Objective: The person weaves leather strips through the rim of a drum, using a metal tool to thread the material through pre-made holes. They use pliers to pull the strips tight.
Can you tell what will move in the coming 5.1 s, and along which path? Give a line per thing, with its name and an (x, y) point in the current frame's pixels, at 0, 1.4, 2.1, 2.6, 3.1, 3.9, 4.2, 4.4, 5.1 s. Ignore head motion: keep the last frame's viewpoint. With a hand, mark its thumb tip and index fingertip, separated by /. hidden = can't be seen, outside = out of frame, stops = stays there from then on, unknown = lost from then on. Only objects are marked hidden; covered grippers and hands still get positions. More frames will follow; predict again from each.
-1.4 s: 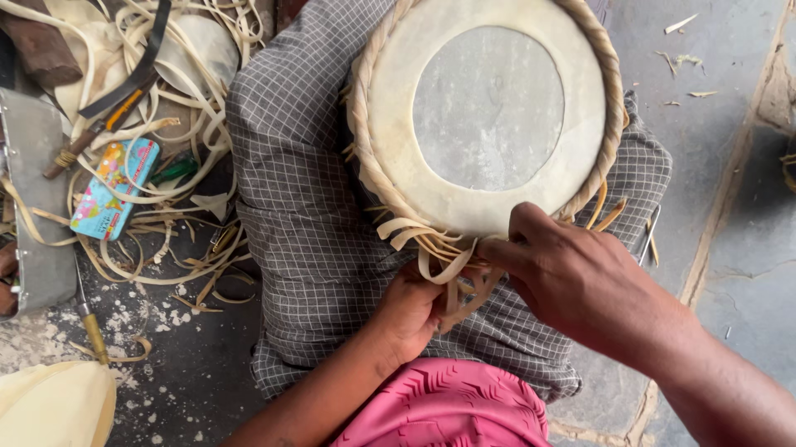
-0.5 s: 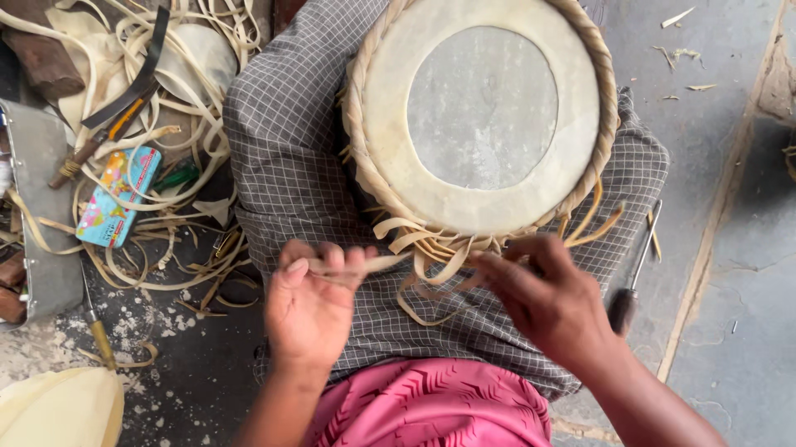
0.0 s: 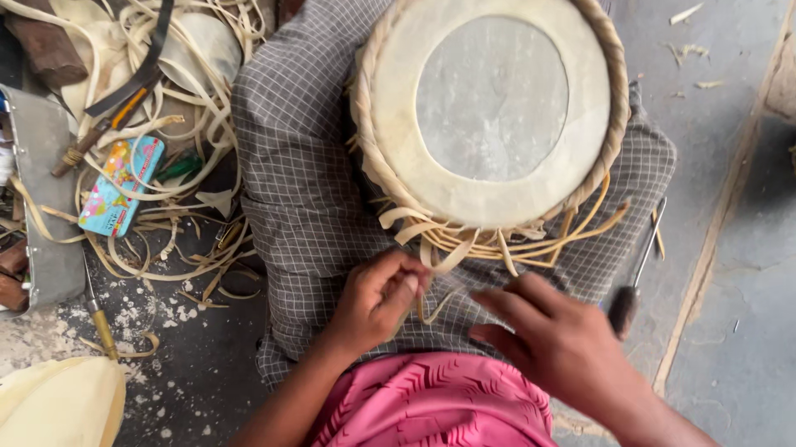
pale leather lacing strips: (429, 258) (448, 263) (438, 249) (453, 246) (419, 241) (442, 253) (425, 244) (425, 249) (474, 266)
bunch of long tan strips: (566, 236) (566, 236) (498, 259) (615, 210) (596, 249) (607, 239) (604, 222) stops
small purple cloth: hidden hidden hidden (602, 196) (749, 235) (579, 311) (529, 333) (393, 393) (444, 326)
left hand: (417, 281)/(426, 281) (446, 290)/(462, 277) (438, 288)/(439, 283) (502, 314)/(494, 306) (497, 255)/(494, 228) (406, 218)/(404, 201) (410, 250)/(389, 228) (427, 227)/(404, 214) (438, 289)/(452, 267)
right hand: (480, 336)/(483, 307) (483, 358)/(460, 329) (536, 244)/(484, 231) (511, 271)/(522, 257) (779, 204)/(755, 221) (523, 247)/(539, 247) (476, 382)/(449, 351) (420, 406)/(389, 383) (448, 296)/(436, 281)

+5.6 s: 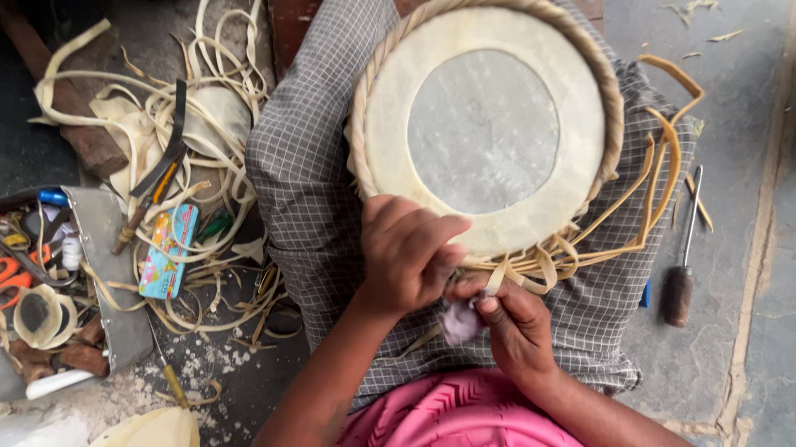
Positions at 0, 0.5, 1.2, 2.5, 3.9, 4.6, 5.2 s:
round drum with hide head: (483, 132) (482, 129) (488, 135) (471, 133) (470, 148) (468, 134) (474, 138)
pale leather lacing strips: (500, 276) (512, 270) (528, 275) (522, 273) (531, 338) (501, 279) (504, 286)
small purple cloth: (460, 322) (500, 359) hidden hidden (668, 368) (486, 351) (471, 332)
left hand: (463, 247)/(463, 222) (467, 275)/(472, 244) (489, 265)/(505, 258) (481, 268)/(498, 248) (491, 286)/(481, 272) (488, 305)/(492, 285) (461, 269)/(465, 229)
right hand: (483, 299)/(462, 289) (505, 304)/(484, 286) (589, 266)/(602, 261) (510, 289)/(512, 266) (648, 370)/(624, 377) (489, 330)/(476, 316) (496, 312)/(472, 300)

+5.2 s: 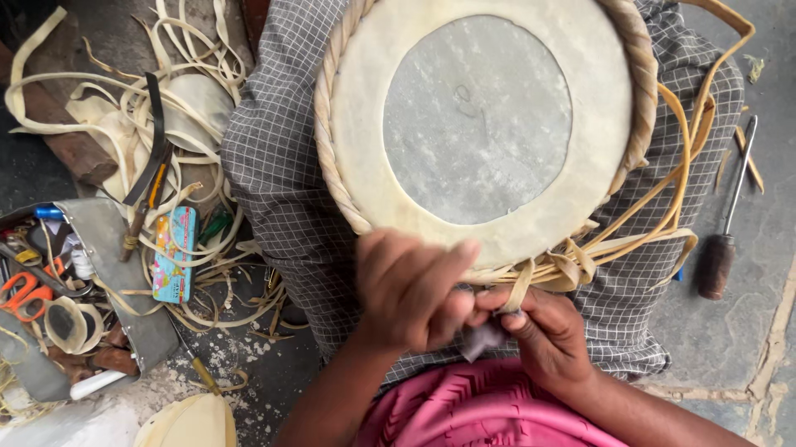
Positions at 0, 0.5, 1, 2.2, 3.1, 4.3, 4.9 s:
round drum with hide head: (478, 120) (487, 120) (469, 115) (478, 121) (479, 123) (469, 117) (461, 107)
pale leather lacing strips: (520, 286) (544, 277) (548, 273) (537, 278) (569, 302) (527, 283) (528, 275)
small purple cloth: (483, 338) (540, 373) hidden (565, 333) (718, 380) (513, 320) (530, 368)
left hand: (462, 299)/(467, 246) (493, 295)/(495, 245) (514, 277)/(517, 249) (514, 280)/(533, 256) (526, 283)/(521, 264) (495, 322)/(501, 302) (487, 261)/(464, 225)
right hand: (510, 316)/(484, 300) (543, 315)/(526, 311) (637, 256)/(652, 232) (533, 303)/(519, 290) (666, 321)/(696, 348) (512, 310)/(494, 281) (525, 314)/(521, 324)

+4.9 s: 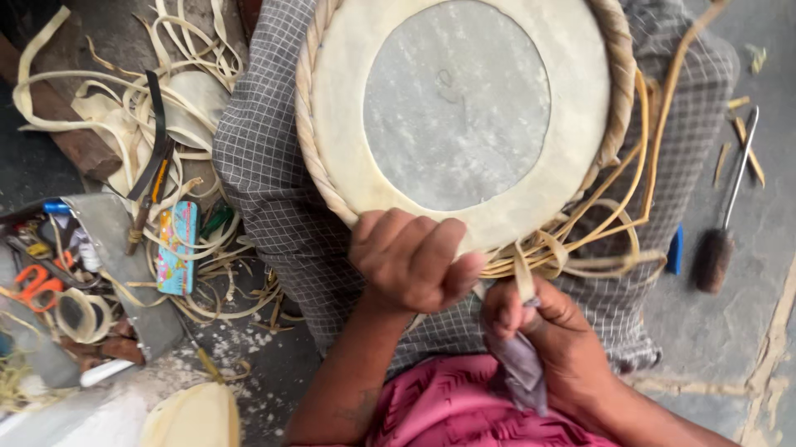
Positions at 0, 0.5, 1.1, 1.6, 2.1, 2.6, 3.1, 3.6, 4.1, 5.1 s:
round drum with hide head: (456, 106) (474, 107) (466, 105) (471, 116) (472, 115) (484, 106) (496, 108) (494, 116) (480, 111) (473, 97)
pale leather lacing strips: (524, 273) (588, 271) (534, 265) (533, 277) (585, 266) (559, 265) (579, 251) (607, 285) (603, 283) (576, 262)
small purple cloth: (522, 366) (551, 362) (557, 263) (573, 344) (647, 366) (592, 346) (593, 338) (656, 374) (667, 377) (750, 355)
left hand: (477, 256)/(459, 221) (496, 260)/(507, 237) (484, 266)/(502, 256) (471, 283)/(488, 262) (460, 283)/(494, 262) (480, 285)/(483, 275) (497, 288)/(504, 274) (530, 266)/(517, 266) (537, 262)/(509, 262) (518, 306)/(497, 273)
right hand: (520, 312)/(515, 322) (544, 326)/(520, 277) (530, 271)/(534, 245) (553, 299)/(533, 312) (609, 326)/(621, 353) (555, 321)/(545, 335) (562, 309)/(539, 319) (619, 328)/(613, 347) (628, 343)/(626, 358) (775, 318)/(769, 290)

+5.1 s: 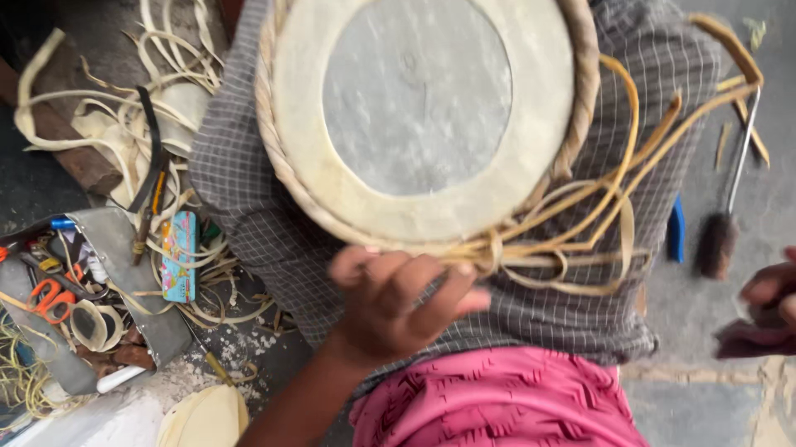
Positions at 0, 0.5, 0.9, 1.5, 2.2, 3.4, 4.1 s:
round drum with hide head: (418, 93) (422, 106) (422, 106) (440, 92) (432, 89) (418, 98) (425, 109)
pale leather lacing strips: (547, 255) (475, 273) (479, 278) (517, 257) (500, 254) (503, 276) (568, 278)
small purple cloth: (752, 338) (472, 302) (462, 310) (514, 358) (578, 248) (545, 294) (670, 316)
left hand: (492, 304)/(467, 271) (450, 303)/(453, 293) (407, 342)/(418, 302) (454, 272)/(452, 218) (474, 257)/(481, 228) (448, 260)/(479, 226) (479, 273)/(487, 233)
right hand: (776, 298)/(769, 269) (467, 290)/(454, 269) (471, 319)/(455, 280) (517, 290)/(507, 295) (540, 248)/(550, 224) (529, 264)/(522, 248) (619, 294)/(615, 305)

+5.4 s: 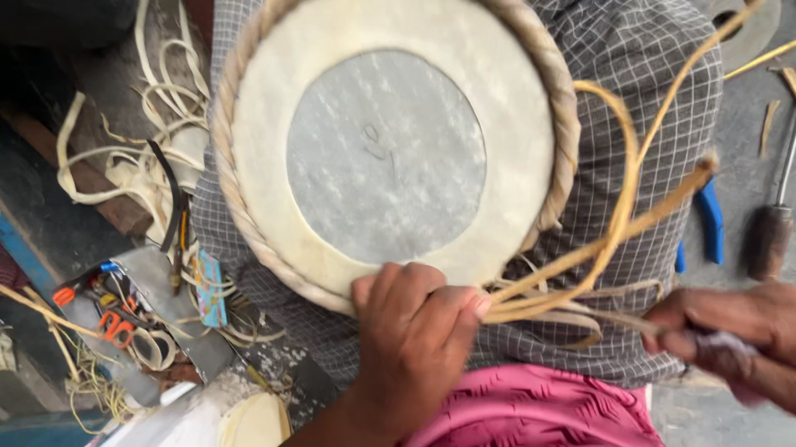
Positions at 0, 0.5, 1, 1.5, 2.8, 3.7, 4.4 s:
round drum with hide head: (387, 156) (387, 152) (366, 101) (397, 95) (341, 142) (262, 244) (262, 244)
pale leather lacing strips: (597, 315) (619, 304) (560, 278) (460, 288) (427, 319) (476, 303) (406, 344)
small purple cloth: (728, 354) (783, 337) (665, 348) (482, 326) (465, 382) (524, 374) (429, 335)
left hand: (487, 301)/(473, 293) (462, 343)/(418, 299) (403, 324)/(372, 268) (458, 303)/(442, 284) (375, 303)/(377, 244) (447, 267)/(435, 266) (361, 330)/(357, 324)
right hand: (672, 343)/(659, 339) (672, 331)/(665, 325) (629, 345)/(598, 296) (470, 345)/(481, 330) (439, 332)/(441, 335) (554, 382)/(509, 354) (432, 343)/(396, 328)

